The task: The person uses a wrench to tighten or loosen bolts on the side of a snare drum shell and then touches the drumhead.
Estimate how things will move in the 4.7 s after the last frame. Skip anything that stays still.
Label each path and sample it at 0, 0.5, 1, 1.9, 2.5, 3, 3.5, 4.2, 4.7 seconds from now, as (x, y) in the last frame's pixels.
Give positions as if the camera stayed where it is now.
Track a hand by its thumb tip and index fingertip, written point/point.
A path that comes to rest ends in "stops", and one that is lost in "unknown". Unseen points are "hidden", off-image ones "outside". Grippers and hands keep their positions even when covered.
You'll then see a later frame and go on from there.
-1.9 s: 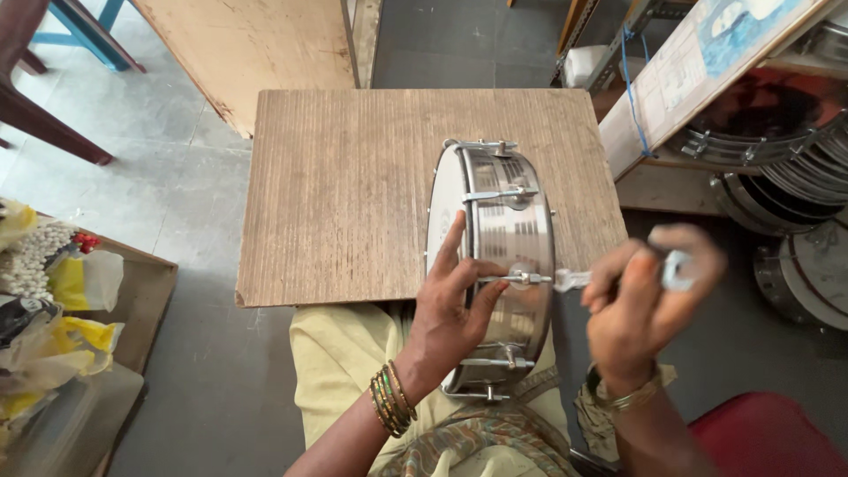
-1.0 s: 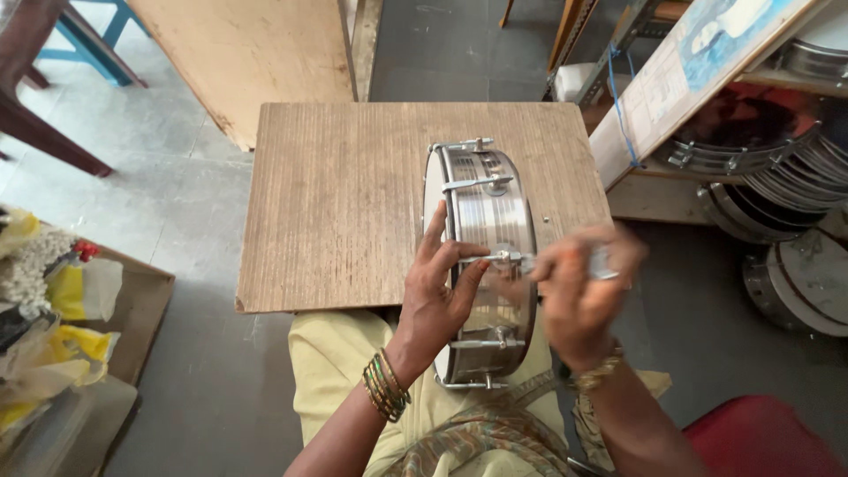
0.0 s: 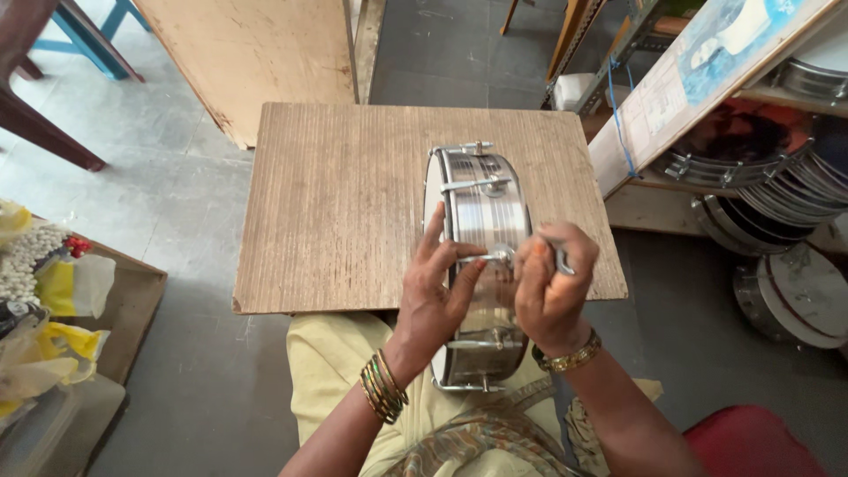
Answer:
chrome snare drum: (478, 265) (474, 279) (481, 278) (486, 270) (493, 284) (501, 295) (510, 297) (513, 290) (509, 296)
steel open-end wrench: (543, 260) (544, 232) (561, 237) (554, 251) (558, 229) (564, 266) (604, 284) (574, 205) (585, 262)
left hand: (480, 264)/(477, 253) (481, 267)/(477, 256) (498, 277)/(493, 263) (489, 269)/(488, 256) (498, 275)/(494, 262) (511, 311)/(500, 285) (521, 252)/(523, 221) (515, 239)/(518, 224) (519, 232)/(505, 209)
right hand: (539, 244)/(548, 226) (549, 202)/(548, 183) (560, 205)/(555, 189) (552, 232)/(552, 216) (562, 194)/(556, 181) (560, 236)/(556, 220) (599, 273)/(592, 256) (576, 168)/(571, 163) (583, 259)/(595, 251)

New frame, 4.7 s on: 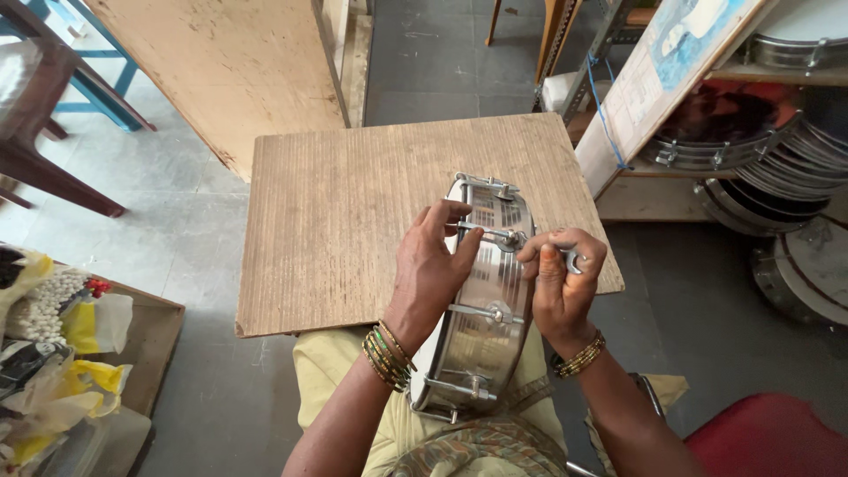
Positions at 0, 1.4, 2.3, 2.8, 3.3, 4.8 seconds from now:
chrome snare drum: (477, 294) (444, 292) (442, 299) (436, 300) (443, 297) (447, 300)
steel open-end wrench: (547, 253) (500, 236) (478, 210) (473, 264) (503, 248) (486, 253)
left hand: (480, 231)/(465, 210) (416, 280)/(397, 241) (413, 287)/(394, 247) (413, 288)/(392, 247) (414, 286)/(394, 246) (420, 287)/(402, 246)
right hand: (545, 251)/(555, 241) (504, 219)/(507, 203) (473, 174)/(469, 166) (467, 251)/(473, 235) (499, 233)/(505, 216) (484, 232)/(487, 214)

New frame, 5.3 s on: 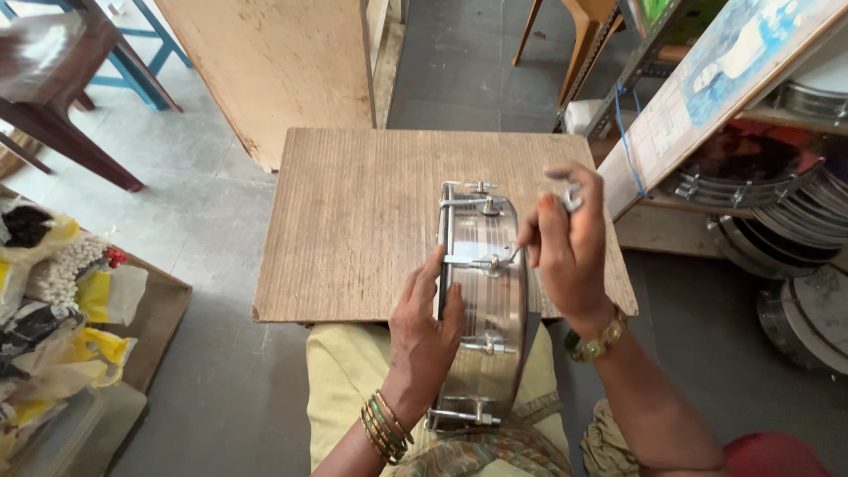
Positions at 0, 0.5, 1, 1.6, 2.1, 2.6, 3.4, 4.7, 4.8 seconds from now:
steel open-end wrench: (537, 232) (513, 219) (526, 254) (535, 261) (521, 221) (529, 226) (524, 225) (516, 225) (515, 220)
right hand: (543, 201)/(542, 182) (511, 178)/(502, 176) (525, 231)/(528, 208) (532, 241)/(534, 217) (515, 184)/(505, 177) (534, 184)/(527, 173) (522, 188)/(513, 173) (509, 189)/(503, 172) (509, 183)/(501, 172)

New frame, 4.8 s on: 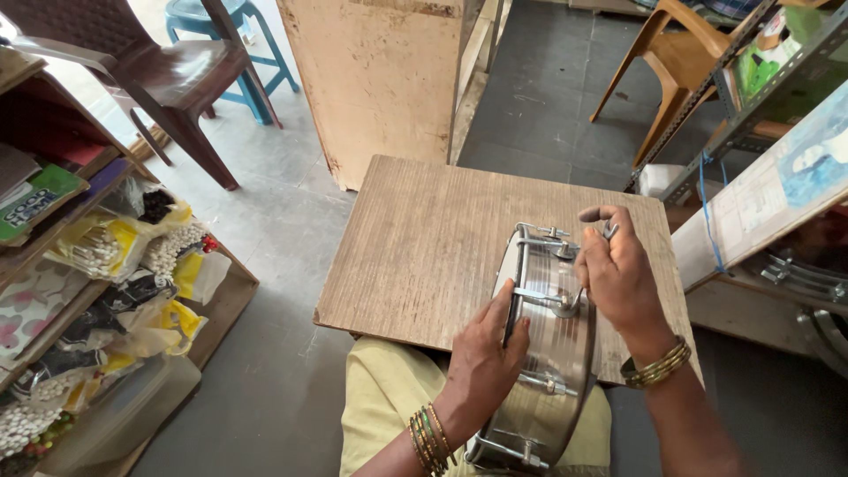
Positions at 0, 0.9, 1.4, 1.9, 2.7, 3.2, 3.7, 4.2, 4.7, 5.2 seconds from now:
chrome snare drum: (538, 344) (535, 338) (541, 335) (541, 342) (543, 344) (543, 340) (540, 328) (548, 353) (543, 363) (533, 362)
steel open-end wrench: (591, 268) (595, 302) (595, 264) (604, 318) (607, 275) (606, 318) (615, 302) (692, 299) (607, 264) (587, 251)
left hand: (523, 324)/(508, 278) (518, 324)/(503, 279) (524, 323)/(510, 274) (527, 326)/(512, 280) (529, 327)/(515, 279) (529, 326)/(515, 277) (530, 322)/(515, 272) (531, 325)/(520, 278) (529, 329)/(513, 286) (513, 334)/(500, 312)
right hand: (589, 231)/(582, 219) (597, 290)/(605, 275) (596, 226)/(589, 219) (605, 307)/(617, 293) (615, 240)/(609, 227) (607, 310)/(620, 296) (623, 287)/(629, 274) (722, 270)/(717, 248) (578, 240)/(579, 244) (561, 252)/(563, 252)

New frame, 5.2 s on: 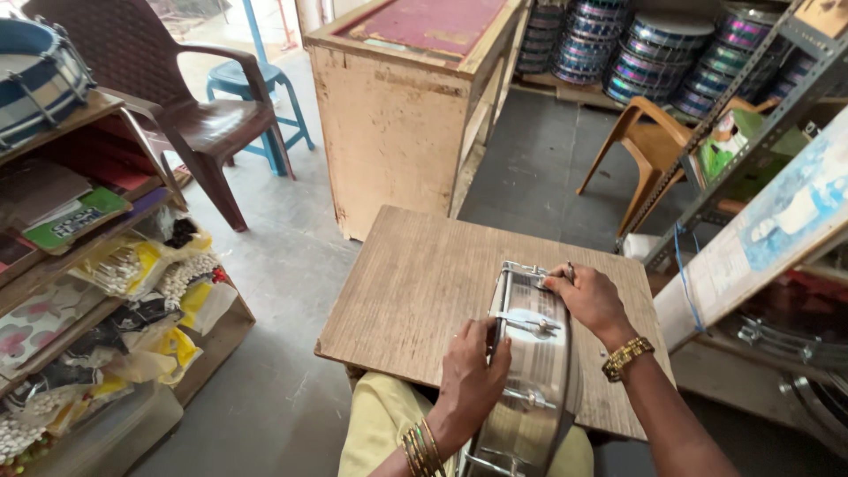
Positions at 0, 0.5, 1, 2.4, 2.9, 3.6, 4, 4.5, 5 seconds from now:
chrome snare drum: (523, 372) (506, 341) (502, 338) (516, 332) (514, 334) (509, 316) stops
steel open-end wrench: (570, 281) (566, 317) (560, 329) (582, 333) (580, 324) (571, 326) (550, 274) (559, 292) (576, 287)
left hand: (506, 340)/(496, 321) (491, 383)/(480, 356) (499, 339)/(469, 292) (514, 341)/(489, 298) (510, 337)/(489, 296) (504, 327)/(484, 286) (502, 329)/(482, 285) (498, 329)/(477, 285) (495, 327)/(474, 285)
right hand: (547, 280)/(549, 282) (544, 308)/(548, 297) (534, 318)/(532, 304) (550, 323)/(554, 310) (554, 317)/(561, 307) (567, 324)/(576, 315) (549, 246)/(543, 234) (555, 285)/(566, 258) (582, 275)/(596, 249)

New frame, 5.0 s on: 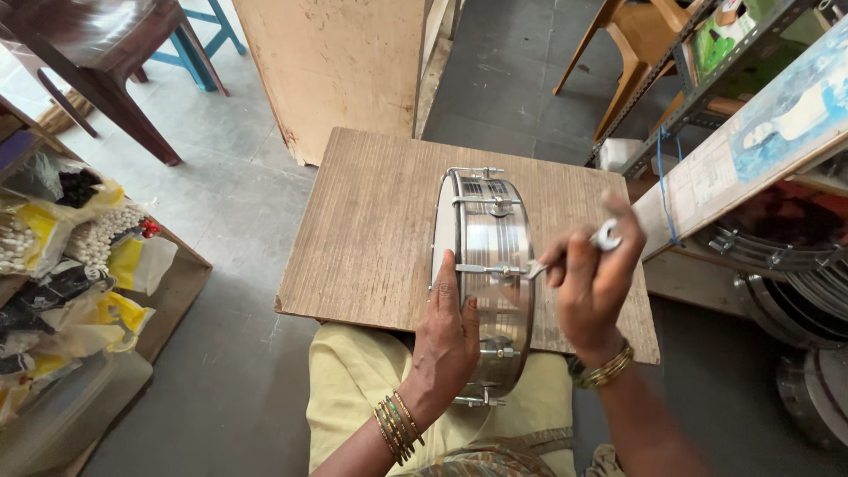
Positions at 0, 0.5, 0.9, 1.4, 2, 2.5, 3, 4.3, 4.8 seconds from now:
steel open-end wrench: (571, 254) (530, 228) (577, 263) (539, 231) (552, 264) (589, 255) (537, 231) (556, 274) (541, 228)
left hand: (471, 300)/(444, 252) (483, 304)/(456, 252) (480, 302)/(452, 250) (488, 300)/(462, 250) stops
right hand: (579, 239)/(597, 205) (529, 196)/(525, 174) (580, 250)/(602, 223) (536, 197)/(528, 181) (549, 254)/(575, 221) (587, 241)/(615, 209) (532, 206)/(529, 178) (552, 262)/(576, 234) (536, 197)/(538, 163)

